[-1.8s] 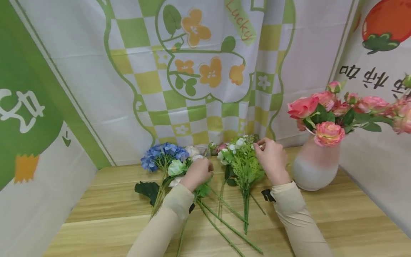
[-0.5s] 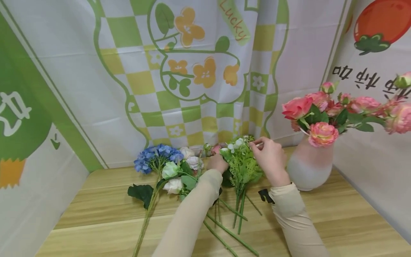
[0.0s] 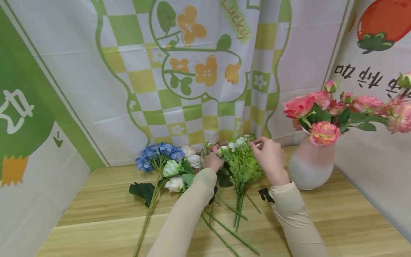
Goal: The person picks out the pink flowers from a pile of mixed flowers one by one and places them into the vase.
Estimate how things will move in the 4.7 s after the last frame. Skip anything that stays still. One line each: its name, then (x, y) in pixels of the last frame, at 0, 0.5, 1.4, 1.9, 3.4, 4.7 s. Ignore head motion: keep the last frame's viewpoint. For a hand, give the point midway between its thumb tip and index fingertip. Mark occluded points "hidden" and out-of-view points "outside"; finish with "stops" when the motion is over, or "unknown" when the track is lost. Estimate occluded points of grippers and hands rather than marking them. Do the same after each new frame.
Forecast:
hot pink rose: (218, 166) (215, 165) (205, 153) (197, 150) (200, 146) (208, 143)
left hand: (215, 161) (211, 159) (202, 144) (193, 143) (191, 137) (202, 138)
right hand: (245, 143) (243, 143) (240, 144) (236, 142) (222, 139) (211, 147)

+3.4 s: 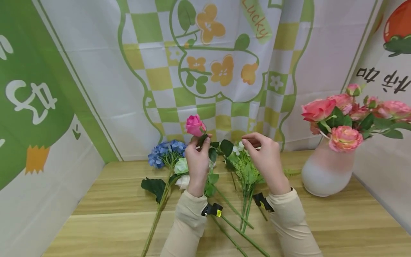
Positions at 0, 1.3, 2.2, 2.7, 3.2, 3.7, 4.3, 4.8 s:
hot pink rose: (213, 145) (222, 142) (228, 140) (242, 131) (255, 122) (258, 119) (261, 102) (261, 95)
left hand: (205, 136) (216, 137) (217, 138) (210, 140) (187, 146) (169, 159) (150, 167) (133, 173)
right hand: (236, 139) (225, 147) (232, 145) (246, 135) (259, 127) (264, 123) (268, 106) (267, 98)

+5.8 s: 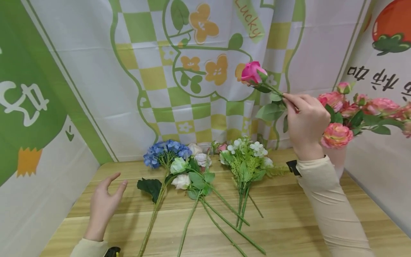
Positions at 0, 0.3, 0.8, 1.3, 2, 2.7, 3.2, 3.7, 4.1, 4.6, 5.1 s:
hot pink rose: (274, 90) (281, 90) (288, 94) (303, 101) (308, 114) (305, 120) (300, 118) (307, 114) (316, 111) (314, 113) (313, 114)
right hand: (278, 94) (284, 94) (290, 100) (303, 110) (310, 119) (311, 122) (294, 114) (299, 109) (310, 108) (308, 113) (307, 113)

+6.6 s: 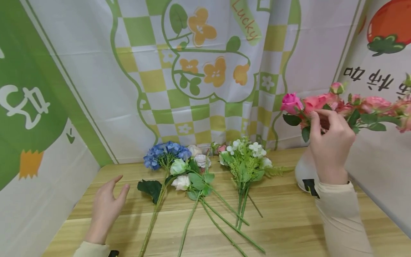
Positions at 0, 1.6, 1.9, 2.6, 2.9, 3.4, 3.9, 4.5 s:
light pink rose: (231, 164) (231, 164) (231, 164) (231, 164) (233, 163) (235, 163) (240, 161) (241, 160)
left hand: (122, 178) (187, 158) (204, 146) (216, 153) (219, 155) (221, 158) (215, 159) (218, 156)
right hand: (304, 112) (251, 149) (252, 150) (254, 147) (254, 146) stops

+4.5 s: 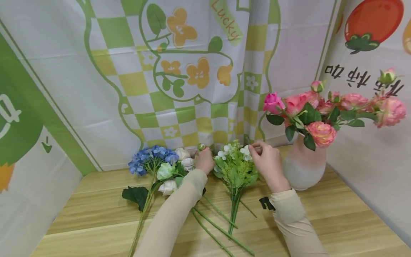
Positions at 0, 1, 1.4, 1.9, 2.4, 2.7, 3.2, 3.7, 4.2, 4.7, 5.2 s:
light pink rose: (220, 165) (217, 160) (215, 157) (210, 153) (201, 152) (190, 152) (169, 150) (162, 156) (143, 159) (123, 170) (127, 166)
left hand: (206, 158) (204, 152) (201, 147) (200, 140) (195, 138) (186, 134) (173, 124) (163, 126) (151, 127) (142, 132) (149, 135)
right hand: (243, 145) (242, 147) (242, 147) (243, 148) (245, 146) (245, 145) (247, 144) (247, 144) (243, 145) (231, 146) (221, 141)

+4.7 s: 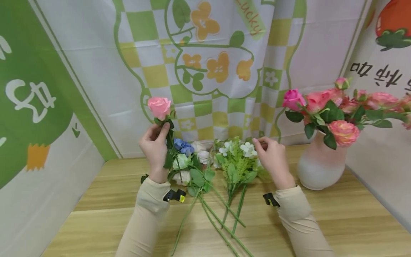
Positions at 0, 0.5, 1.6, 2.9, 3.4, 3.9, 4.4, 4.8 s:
light pink rose: (170, 145) (185, 140) (218, 138) (224, 138) (233, 131) (244, 125) (253, 117) (256, 107)
left hand: (163, 122) (170, 125) (201, 129) (208, 130) (192, 137) (169, 146) (153, 151) (146, 157)
right hand: (247, 141) (238, 135) (219, 140) (225, 140) (234, 136) (244, 130) (253, 120) (256, 111)

